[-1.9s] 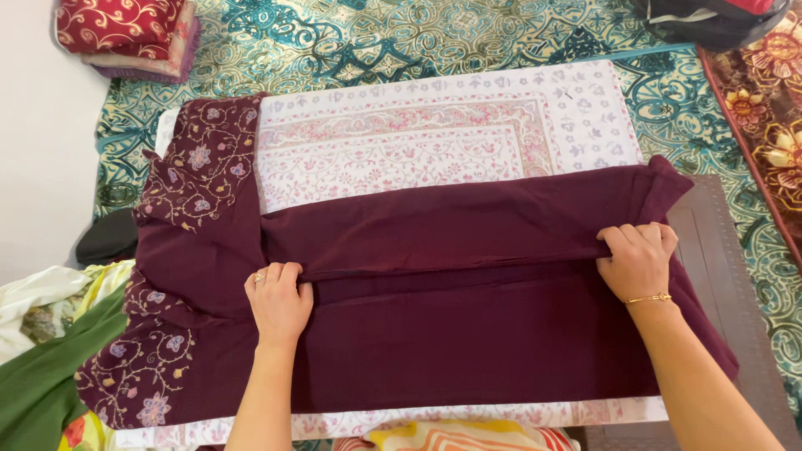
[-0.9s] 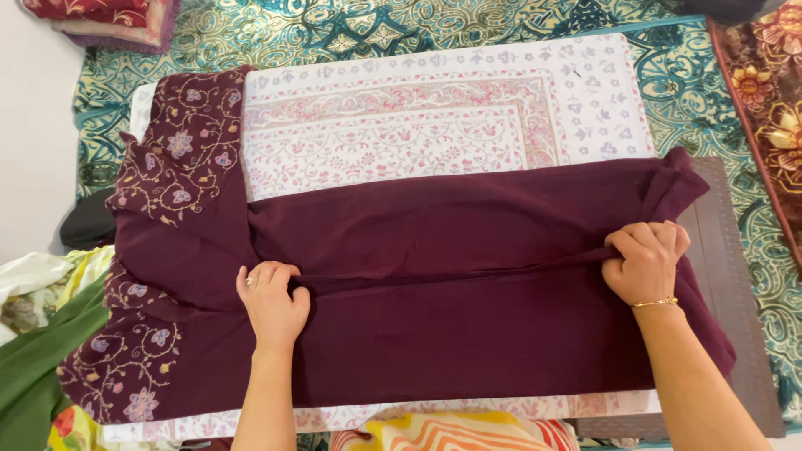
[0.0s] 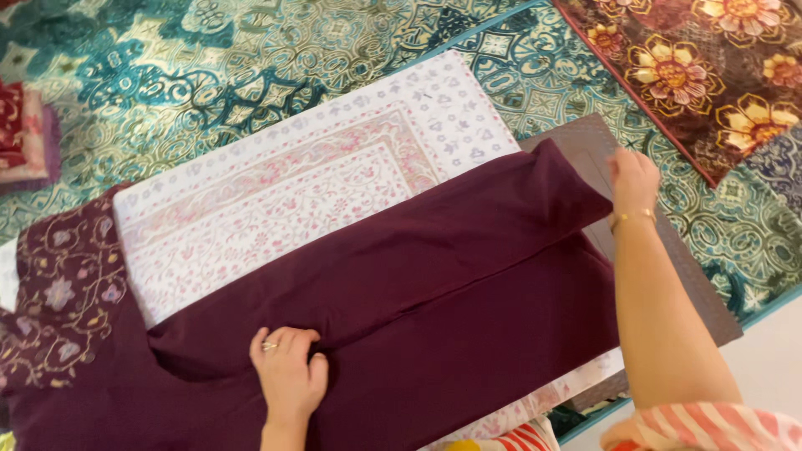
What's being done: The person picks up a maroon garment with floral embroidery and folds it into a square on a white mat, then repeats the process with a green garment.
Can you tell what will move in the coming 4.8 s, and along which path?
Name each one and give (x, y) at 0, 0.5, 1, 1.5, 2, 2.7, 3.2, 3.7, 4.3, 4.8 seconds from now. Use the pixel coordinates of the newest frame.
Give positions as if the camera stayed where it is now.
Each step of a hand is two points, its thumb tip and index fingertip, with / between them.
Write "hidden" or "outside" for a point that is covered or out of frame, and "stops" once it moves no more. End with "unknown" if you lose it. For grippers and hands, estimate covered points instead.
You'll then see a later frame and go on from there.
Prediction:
maroon garment with floral embroidery: (332, 341) (344, 323) (341, 320) (348, 328) (350, 330) (337, 335) (335, 348) (324, 352) (230, 364) (163, 399)
left hand: (318, 357)/(318, 342) (338, 343)/(334, 334) (337, 345)/(334, 338) (339, 346)/(333, 335) (335, 353)/(337, 341) (328, 341)/(325, 330) (295, 288)/(278, 267) (274, 312)/(227, 292) (248, 314)/(216, 286) (172, 437)/(166, 421)
right hand: (619, 155)/(609, 167) (533, 135)/(535, 156) (546, 132)/(544, 136) (568, 201)/(555, 200) (570, 187)/(567, 183) (554, 176)/(561, 148) (326, 283)/(320, 242) (339, 290)/(335, 251) (130, 273)/(141, 268) (87, 325)/(68, 304)

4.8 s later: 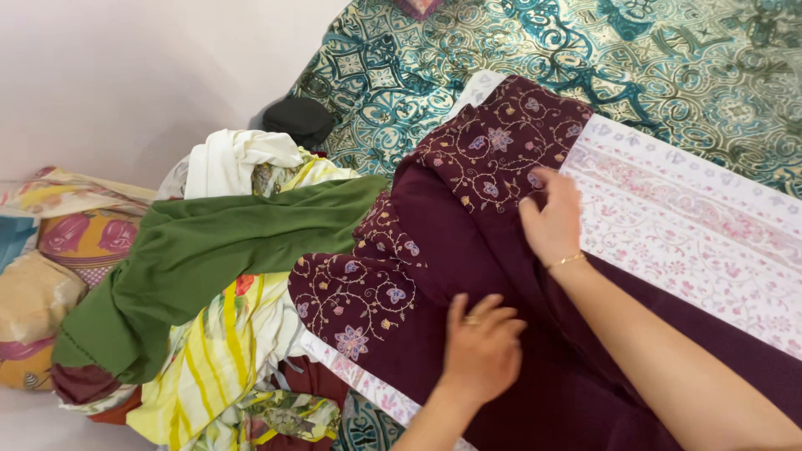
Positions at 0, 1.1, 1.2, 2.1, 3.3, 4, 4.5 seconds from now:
maroon garment with floral embroidery: (526, 307) (474, 297) (479, 300) (565, 350) (581, 369) (593, 382) (591, 380)
left hand: (513, 341)/(523, 327) (403, 315)/(363, 288) (403, 314)/(364, 287) (409, 324)/(394, 312) (371, 328)/(369, 337) (373, 333)/(364, 331) (380, 334)/(371, 337)
right hand: (526, 199)/(531, 173) (410, 157)/(410, 151) (429, 146)/(422, 142) (598, 363)/(576, 357) (615, 427)/(594, 368) (565, 428)/(565, 412) (583, 421)/(592, 396)

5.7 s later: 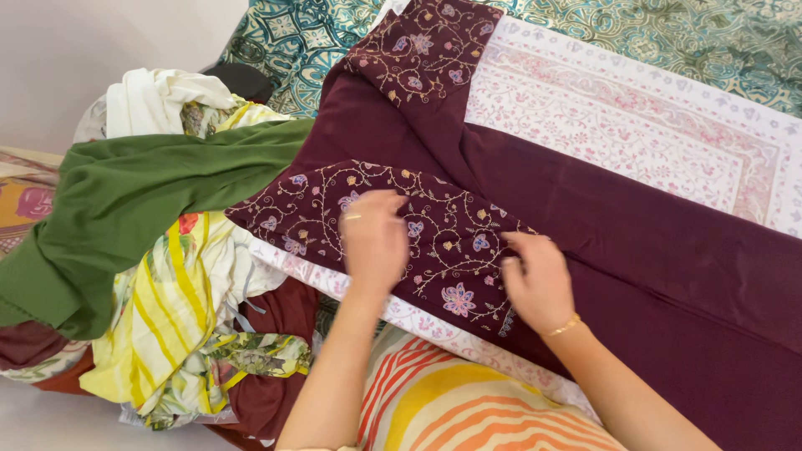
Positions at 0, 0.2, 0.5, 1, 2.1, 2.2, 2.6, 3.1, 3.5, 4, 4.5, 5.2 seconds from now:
maroon garment with floral embroidery: (526, 238) (532, 239) (532, 238) (531, 233) (528, 231) (529, 230) (529, 233) (544, 241) (537, 232) (544, 236) (537, 223) (498, 201)
left hand: (390, 221)/(400, 201) (447, 239)/(447, 207) (401, 212)/(385, 179) (401, 177)/(390, 172) (312, 185)/(299, 183) (290, 195)/(278, 193) (260, 195)/(258, 183) (490, 252)/(485, 211) (505, 266)/(496, 218) (469, 212)/(469, 187) (484, 191)/(467, 153) (483, 183)/(467, 147)
right hand: (514, 258)/(507, 233) (457, 271)/(453, 233) (453, 282)/(451, 242) (456, 282)/(451, 242) (455, 281)/(448, 244) (455, 281)/(448, 244) (457, 281)/(450, 246) (496, 201)/(495, 193) (508, 179)/(507, 172) (502, 212)/(484, 204) (514, 142)/(502, 132) (446, 26)/(440, 18)

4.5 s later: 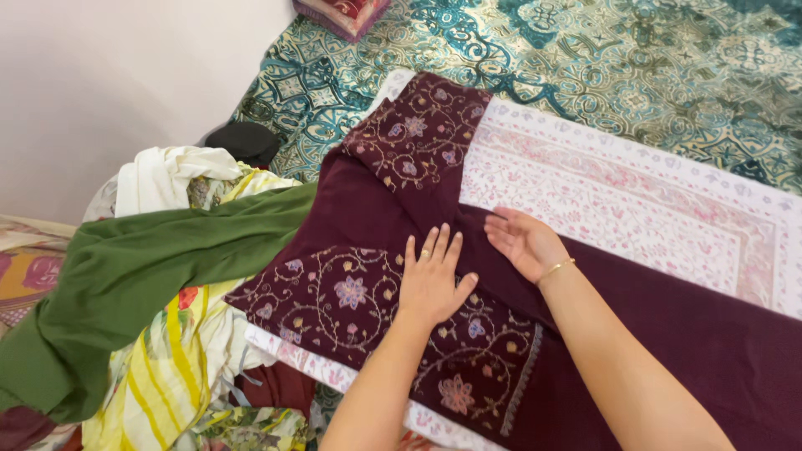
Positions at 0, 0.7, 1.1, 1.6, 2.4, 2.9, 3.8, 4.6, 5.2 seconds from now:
maroon garment with floral embroidery: (533, 307) (491, 286) (505, 325) (520, 330) (509, 307) (526, 295) (498, 309) (507, 329) (522, 340)
left hand: (477, 276)/(460, 236) (475, 268)/(459, 230) (457, 277)/(444, 260) (362, 250)/(366, 239) (315, 168)/(312, 174) (305, 133)/(301, 138) (253, 361)/(240, 360) (165, 421)/(156, 415) (372, 265)/(375, 246)
right hand: (506, 222)/(494, 210) (435, 116)/(429, 108) (390, 286)/(366, 277) (489, 266)/(479, 247) (487, 270)/(469, 265) (453, 271)/(444, 233) (452, 271)/(446, 235) (462, 275)/(456, 244) (493, 260)/(475, 243)

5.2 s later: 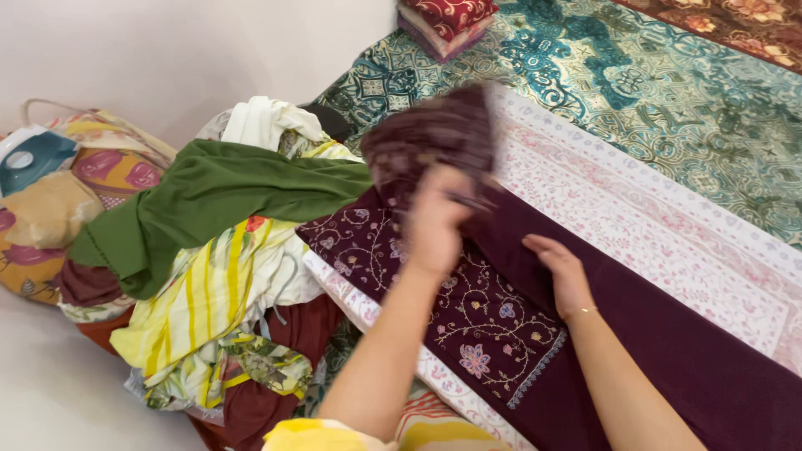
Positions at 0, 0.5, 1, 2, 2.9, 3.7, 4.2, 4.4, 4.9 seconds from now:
maroon garment with floral embroidery: (558, 319) (578, 331) (564, 326) (573, 328) (565, 327) (567, 324) (563, 330) stops
left hand: (450, 208)/(461, 190) (485, 265)/(490, 246) (434, 239)/(429, 225) (542, 338)/(556, 299) (544, 345)/(556, 318) (530, 267)/(530, 255) (479, 221)/(462, 191) stops
right hand: (543, 255)/(529, 237) (554, 276)/(556, 269) (547, 314)/(544, 311) (587, 276)/(587, 255) (598, 284)/(590, 266) (585, 269)/(589, 249) (533, 266)/(560, 245) stops

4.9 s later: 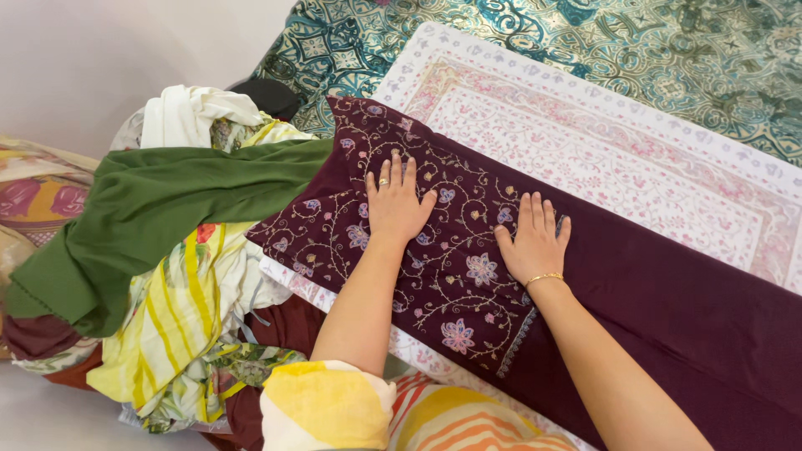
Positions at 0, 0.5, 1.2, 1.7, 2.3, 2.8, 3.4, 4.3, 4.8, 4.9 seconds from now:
maroon garment with floral embroidery: (539, 288) (541, 293) (568, 302) (549, 306) (542, 306) (562, 314) (502, 278) (417, 212) (422, 217) (416, 214)
left hand: (434, 192)/(411, 160) (435, 193)/(412, 161) (476, 221)/(459, 188) (509, 250)/(494, 214) (506, 255)/(490, 219) (508, 257)/(491, 222) (482, 254)/(485, 218) (240, 223)/(262, 202) (237, 245)/(246, 232) (238, 248)/(243, 237)
right hand: (500, 228)/(526, 197) (511, 239)/(534, 208) (712, 347)/(758, 333) outside outside outside (669, 286)/(654, 263) (323, 149)/(329, 120) (284, 159)/(309, 130) (292, 167)/(310, 132)

